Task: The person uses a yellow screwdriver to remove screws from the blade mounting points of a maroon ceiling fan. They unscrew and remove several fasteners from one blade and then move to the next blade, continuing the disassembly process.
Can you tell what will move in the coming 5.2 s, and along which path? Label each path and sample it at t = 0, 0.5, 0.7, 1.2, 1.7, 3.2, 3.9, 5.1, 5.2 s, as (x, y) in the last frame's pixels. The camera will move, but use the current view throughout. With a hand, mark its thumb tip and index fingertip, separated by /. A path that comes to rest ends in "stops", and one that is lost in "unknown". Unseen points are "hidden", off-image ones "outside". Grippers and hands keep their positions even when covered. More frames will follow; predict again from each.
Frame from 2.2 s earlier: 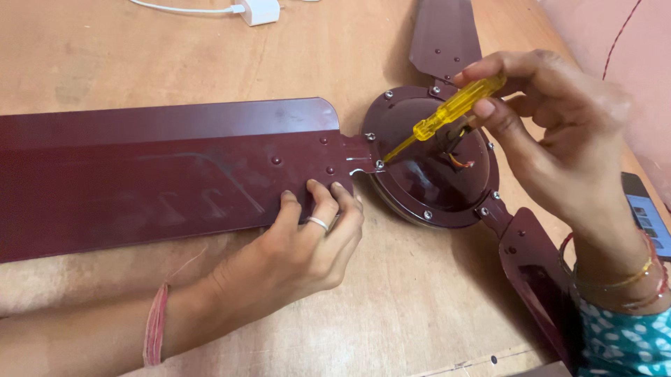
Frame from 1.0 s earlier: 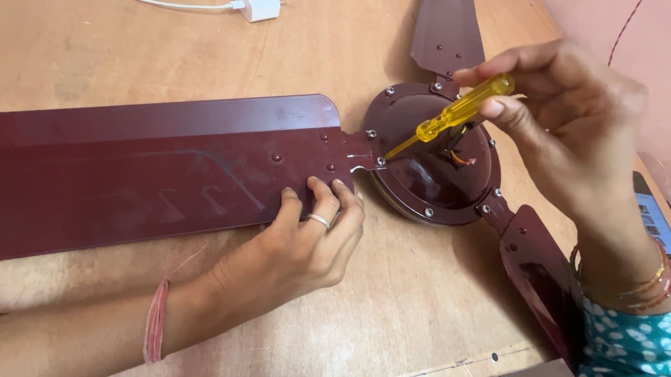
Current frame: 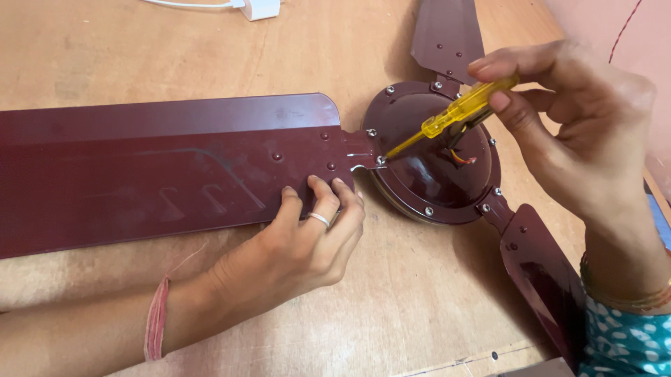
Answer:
yellow screwdriver: (452, 116) (451, 116) (460, 136) (456, 139) (453, 120) (447, 118) (452, 120) stops
right hand: (497, 92)/(496, 73) (486, 96)/(477, 71) (478, 94)/(467, 66) (457, 105)/(462, 86) (458, 116)/(479, 66) (470, 119)/(496, 78) (470, 110)/(486, 82) (483, 98)/(487, 46) (483, 99)/(482, 47)

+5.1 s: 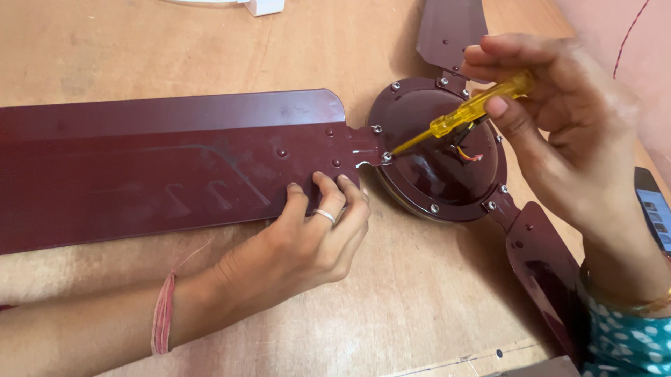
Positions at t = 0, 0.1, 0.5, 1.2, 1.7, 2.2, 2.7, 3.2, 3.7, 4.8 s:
right hand: (491, 95)/(496, 41) (491, 96)/(491, 42) (497, 97)/(485, 56) (489, 100)/(484, 78) (493, 99)/(501, 56) (487, 102)/(503, 45) (501, 87)/(500, 70) (503, 88)/(522, 46) (513, 88)/(516, 62) (506, 100)/(521, 88)

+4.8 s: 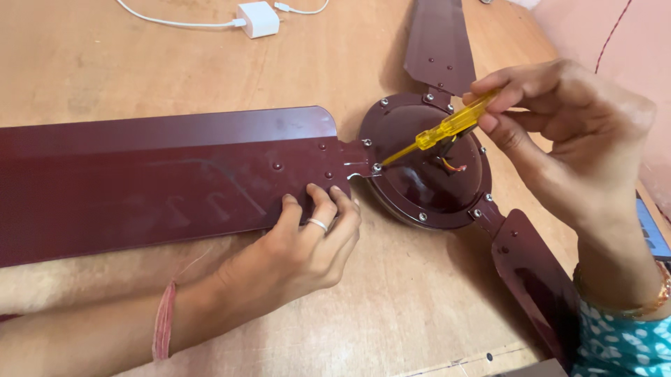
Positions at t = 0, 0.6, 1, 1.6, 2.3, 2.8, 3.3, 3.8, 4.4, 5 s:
yellow screwdriver: (443, 130) (443, 127) (442, 127) (444, 132) (482, 176) (436, 206) (423, 202) stops
right hand: (486, 112)/(499, 101) (487, 113)/(493, 76) (484, 103)/(483, 80) (484, 115)/(496, 104) (514, 102)/(486, 107) (393, 168)/(395, 154) (384, 167)/(383, 151) (378, 169)/(389, 151) (379, 173)/(383, 145) (381, 171)/(384, 144)

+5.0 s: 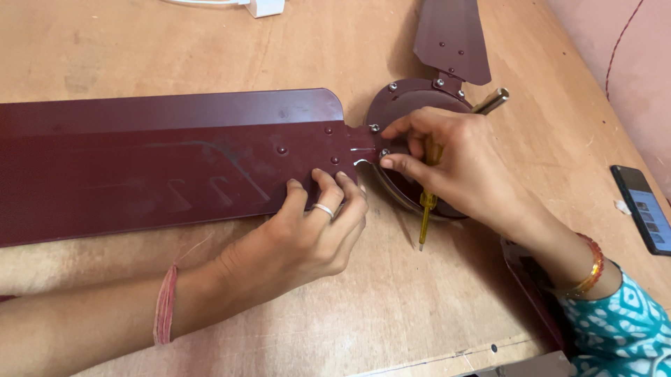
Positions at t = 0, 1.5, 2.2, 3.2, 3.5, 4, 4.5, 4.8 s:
yellow screwdriver: (429, 194) (428, 193) (427, 194) (446, 223) (434, 291) (432, 291) (438, 218) (427, 202)
small silver screw: (384, 153) (384, 152) (384, 152) (388, 193) (371, 246) (359, 247) stops
right hand: (388, 163)/(391, 136) (382, 164)/(394, 140) (379, 168)/(391, 140) (393, 200)/(390, 183) (375, 259)/(374, 241) (373, 258)/(373, 235) (401, 192)/(391, 166) (398, 170)/(397, 154)

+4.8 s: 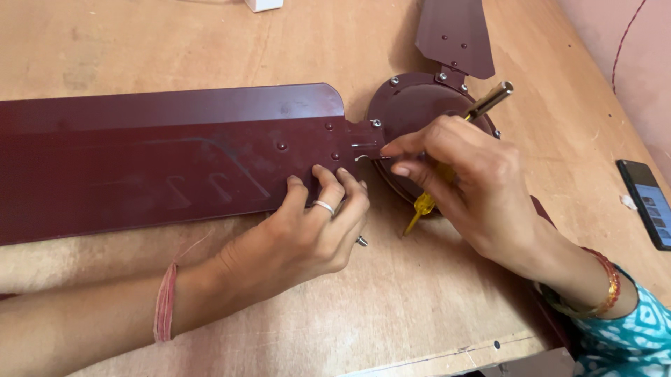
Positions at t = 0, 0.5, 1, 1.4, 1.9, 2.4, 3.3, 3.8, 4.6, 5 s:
yellow screwdriver: (428, 199) (420, 212) (407, 184) (416, 173) (443, 96) (436, 87) stops
left hand: (332, 215)/(325, 182) (329, 216)/(325, 181) (334, 216)/(326, 180) (331, 218)/(334, 179) stops
right hand: (399, 167)/(398, 150) (392, 206)/(385, 176) (400, 168)/(384, 151) (433, 182)/(407, 158) (446, 91)/(457, 67) (448, 74)/(456, 53) (463, 47)/(451, 25) (472, 62)/(449, 37) (491, 61)/(481, 39) (490, 64)/(482, 45)

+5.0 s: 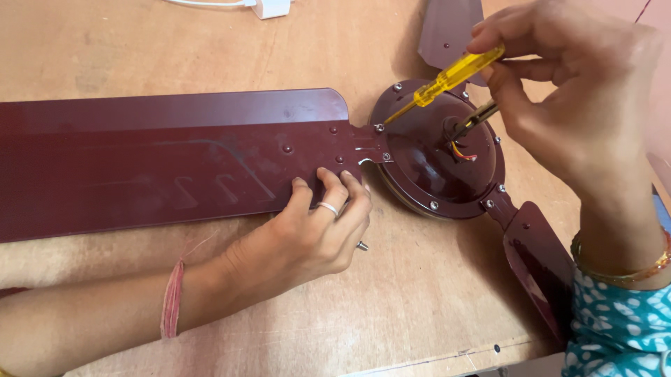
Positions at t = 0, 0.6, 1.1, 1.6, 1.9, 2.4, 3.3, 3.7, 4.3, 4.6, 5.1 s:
right hand: (494, 66)/(486, 47) (489, 65)/(483, 41) (493, 59)/(489, 35) (486, 68)/(486, 45) (485, 65)/(495, 57) (489, 68)/(494, 46) (502, 60)/(495, 36) (499, 64)/(494, 38) (484, 77)/(497, 58) (479, 72)/(501, 63) (493, 75)/(494, 58)

